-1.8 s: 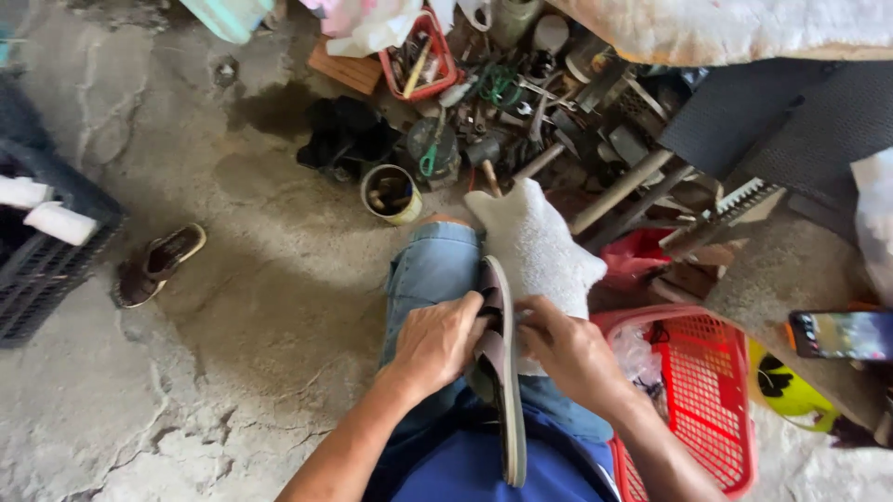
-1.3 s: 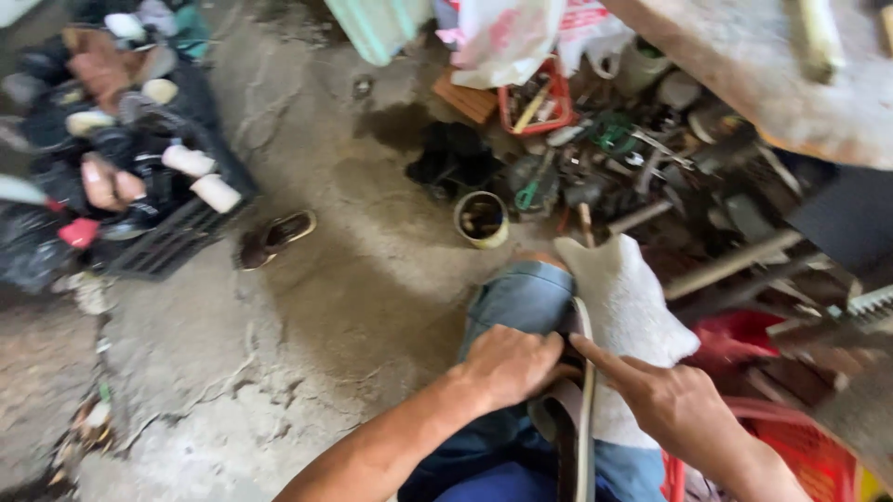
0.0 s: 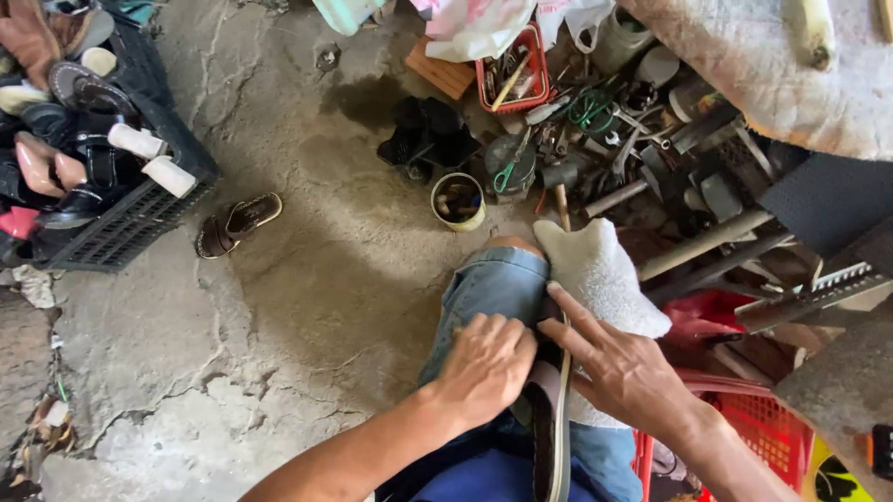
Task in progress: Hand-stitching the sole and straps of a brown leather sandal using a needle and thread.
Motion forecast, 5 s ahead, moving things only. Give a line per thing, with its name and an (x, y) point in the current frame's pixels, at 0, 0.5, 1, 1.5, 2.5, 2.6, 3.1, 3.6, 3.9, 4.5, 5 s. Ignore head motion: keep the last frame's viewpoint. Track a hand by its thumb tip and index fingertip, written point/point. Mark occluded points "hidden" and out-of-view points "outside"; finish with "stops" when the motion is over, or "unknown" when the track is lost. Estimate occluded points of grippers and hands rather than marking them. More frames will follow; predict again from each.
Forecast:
brown leather sandal: (551, 416) (559, 407) (544, 398) (544, 398) (566, 395) (568, 394) (570, 389) (561, 384) (559, 381) (564, 394) (563, 394)
stitching awl needle: hidden hidden hidden (498, 359) (538, 393) (539, 386) (531, 379) (511, 372) (519, 375) (535, 381) hidden
stitching thread: hidden hidden hidden hidden hidden hidden (548, 375) (535, 360) hidden hidden hidden
left hand: (522, 348)/(525, 337) (542, 360)/(476, 352) (481, 374)/(434, 367) (498, 361)/(457, 383) (533, 374)/(515, 419) (539, 390)/(516, 413) (538, 384)/(541, 381) (532, 373)/(531, 380) (519, 371)/(533, 369) (550, 387)/(521, 413) (545, 399)/(557, 371)
right hand: (581, 372)/(549, 326) (600, 357)/(561, 341) (586, 405)/(581, 359) (582, 429)/(592, 386) (555, 406)/(540, 378) (557, 409)/(549, 391) (570, 426)/(560, 397) (562, 422)/(554, 395) (559, 426)/(548, 400) (575, 432)/(603, 372) (572, 432)/(598, 370)

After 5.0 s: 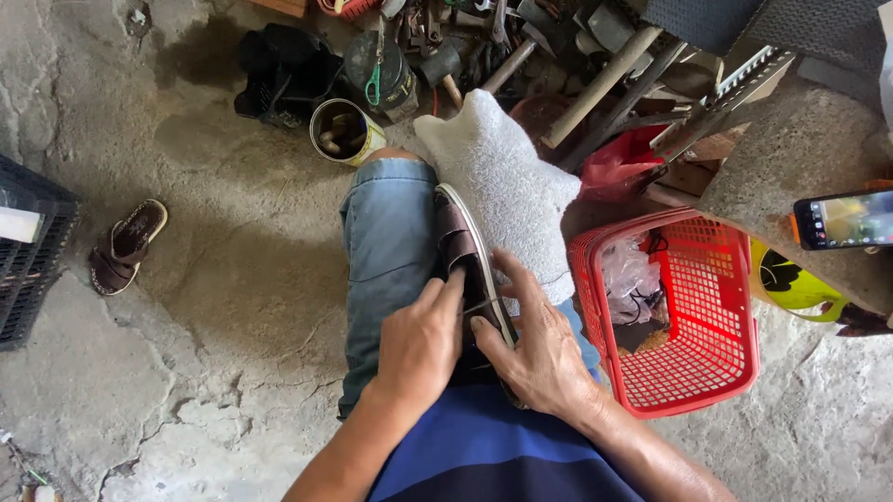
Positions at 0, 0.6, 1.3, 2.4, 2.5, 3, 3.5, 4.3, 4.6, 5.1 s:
brown leather sandal: (476, 290) (478, 290) (467, 294) (517, 270) (523, 266) (520, 273) (472, 272) (430, 285) (451, 280) (552, 289)
stitching awl needle: hidden hidden (141, 387) (161, 391) (182, 381) (279, 338) (362, 301) (320, 294) (288, 289) (453, 300)
stitching thread: hidden hidden hidden (289, 317) (307, 300) (346, 310) (394, 321) (394, 321) (394, 321) hidden
left hand: (458, 302)/(462, 270) (448, 278)/(448, 282) (165, 379)/(144, 387) (192, 382)/(210, 375) (124, 401)/(139, 382) (370, 306)/(352, 257) (387, 296)/(405, 290) (344, 284)/(353, 263) (300, 319)/(296, 280) (427, 337)/(444, 305)
right hand: (483, 324)/(496, 253) (479, 322)/(496, 253) (525, 306)/(523, 319) (586, 295)/(548, 255) (593, 285)/(552, 247) (574, 290)/(532, 247) (505, 295)/(490, 242) (519, 358)/(544, 260) (442, 330)/(452, 256) (538, 354)/(610, 285)

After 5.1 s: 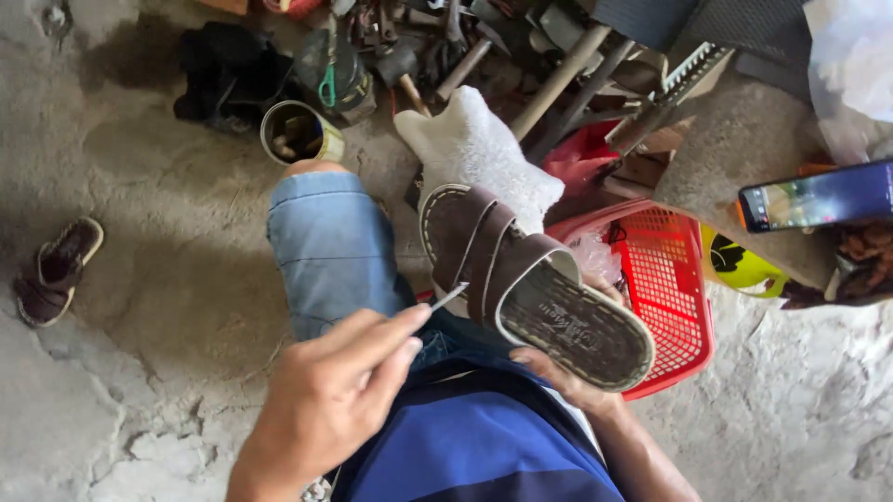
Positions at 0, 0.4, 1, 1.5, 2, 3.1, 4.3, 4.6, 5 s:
brown leather sandal: (530, 286) (545, 283) (547, 276) (548, 283) (557, 262) (545, 262) (475, 296) (423, 307) (420, 289)
stitching awl needle: (435, 305) (477, 265) (519, 287) (512, 244) (514, 235) (514, 241) hidden hidden hidden
left hand: (411, 347)/(427, 312) (456, 312)/(471, 271) (497, 330)/(514, 287) (493, 289)/(509, 249) (489, 272)/(509, 234) (505, 275)/(505, 240) (405, 292)/(425, 280) (372, 290)/(393, 266) (372, 264)/(404, 253)
right hand: (521, 352)/(586, 278) (548, 348)/(594, 269) (565, 336)/(589, 261) (562, 344)/(581, 266) (596, 302)/(587, 235) (584, 292)/(569, 253) (488, 342)/(492, 262) (472, 323)/(449, 268) (454, 322)/(442, 258)

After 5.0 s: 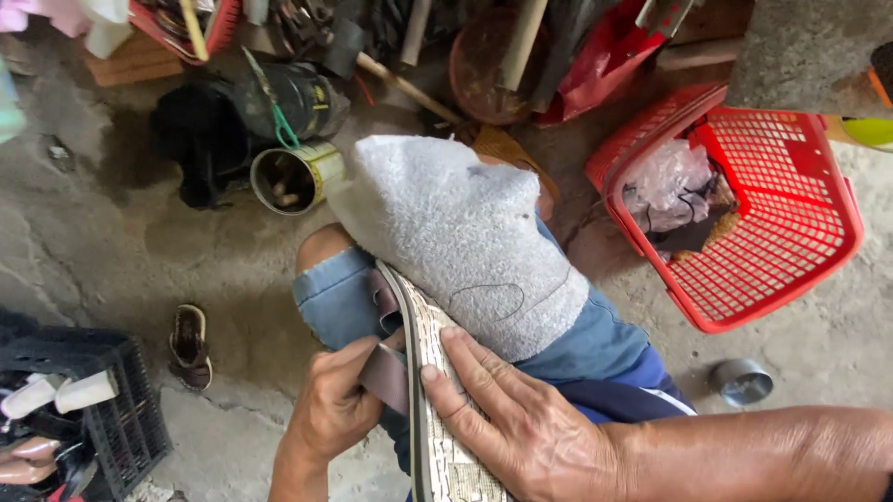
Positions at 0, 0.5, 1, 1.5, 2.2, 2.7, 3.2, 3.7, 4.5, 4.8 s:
brown leather sandal: (433, 390) (430, 386) (418, 398) (419, 395) (433, 374) (405, 358) (457, 391) (483, 339) (472, 333) (465, 323)
stitching awl needle: hidden hidden hidden hidden hidden (337, 423) (394, 385) (406, 406) (428, 424) (444, 372)
stitching thread: (491, 300) (491, 300) (458, 314) (427, 328) (422, 331) (428, 336) (433, 342) (439, 347) (445, 344) (441, 325)
left hand: (379, 366)/(408, 337) (384, 369)/(398, 335) (376, 372)/(379, 370) (369, 375)/(380, 388) (380, 359)/(361, 356) (361, 418)/(339, 408) (470, 394)/(396, 375) (423, 411)/(423, 397) (450, 411)/(449, 393) (458, 365)/(451, 356)
right hand: (465, 464)/(433, 379) (481, 440)/(443, 379) (451, 344)/(436, 326) (434, 351)/(413, 333) (451, 348)/(435, 349) (470, 372)/(449, 366) outside/(505, 445) (539, 393)/(479, 345) (531, 396)/(490, 371) (521, 401)/(485, 374)

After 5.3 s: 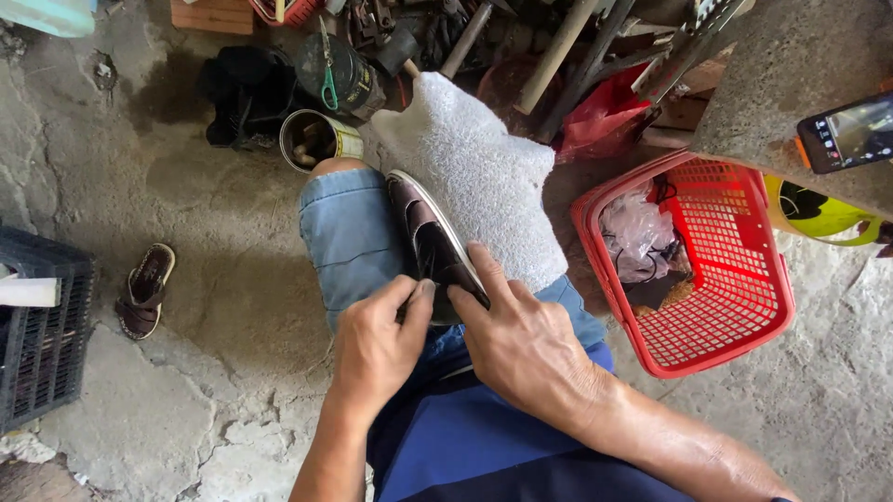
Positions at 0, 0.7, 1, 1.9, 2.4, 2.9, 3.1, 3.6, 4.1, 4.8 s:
brown leather sandal: (444, 257) (444, 254) (437, 259) (437, 287) (437, 287) (437, 287) (446, 279) (484, 273) (505, 278) (515, 276)
stitching awl needle: (410, 296) (392, 288) (389, 294) (171, 378) (219, 354) (289, 319) (325, 301) (353, 324) (402, 302) (439, 267)
stitching thread: (417, 258) (410, 251) (398, 282) (499, 258) (462, 283) hidden hidden hidden hidden hidden
left hand: (427, 284)/(422, 318) (412, 273)/(413, 274) (356, 337)/(358, 354) (188, 364)/(170, 356) (380, 310)/(387, 292) (388, 307)/(394, 282) (332, 315)/(327, 280) (343, 373)/(346, 333) (381, 352)/(392, 312) (420, 296)/(434, 266)
right hand: (479, 319)/(457, 291) (477, 312)/(458, 284) (468, 338)/(436, 297) (628, 287)/(643, 325) (486, 292)/(483, 275) (523, 350)/(518, 313) (474, 388)/(481, 301) (583, 322)/(551, 317) (595, 321)/(561, 275) (611, 305)/(567, 266)

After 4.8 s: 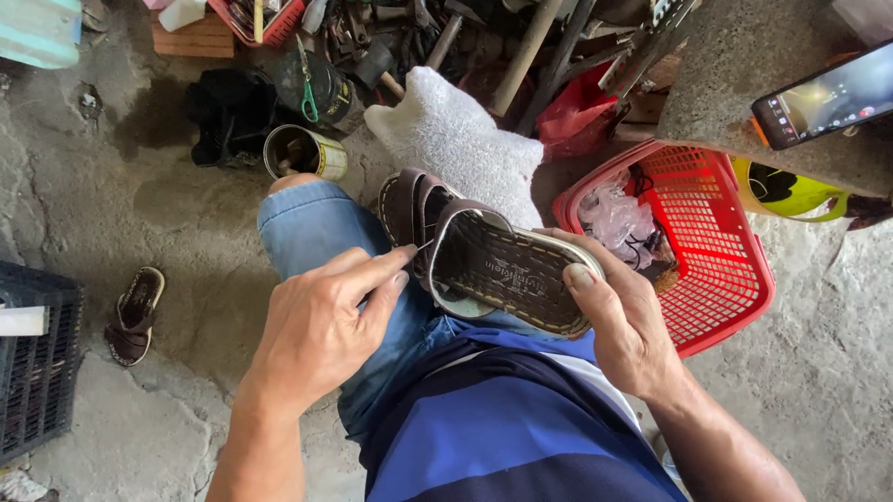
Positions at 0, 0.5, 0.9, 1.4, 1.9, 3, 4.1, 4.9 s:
brown leather sandal: (488, 255) (492, 250) (490, 236) (485, 230) (486, 229) (410, 292) (393, 313) (399, 310)
stitching awl needle: (414, 251) (428, 243) (439, 239) (444, 229) (444, 227) hidden hidden hidden
left hand: (397, 280)/(410, 251) (407, 272)/(425, 242) (420, 277)/(433, 243) (432, 270)/(438, 230) (432, 270)/(437, 229) (362, 287)/(345, 301) (350, 293)/(360, 270) (361, 266)/(360, 292)
right hand: (576, 269)/(537, 241) (584, 260)/(545, 233) (604, 218)/(558, 216) (600, 197)/(567, 225) (601, 196)/(564, 214) (434, 308)/(422, 255) (497, 207)/(503, 176) (425, 278)/(418, 255)

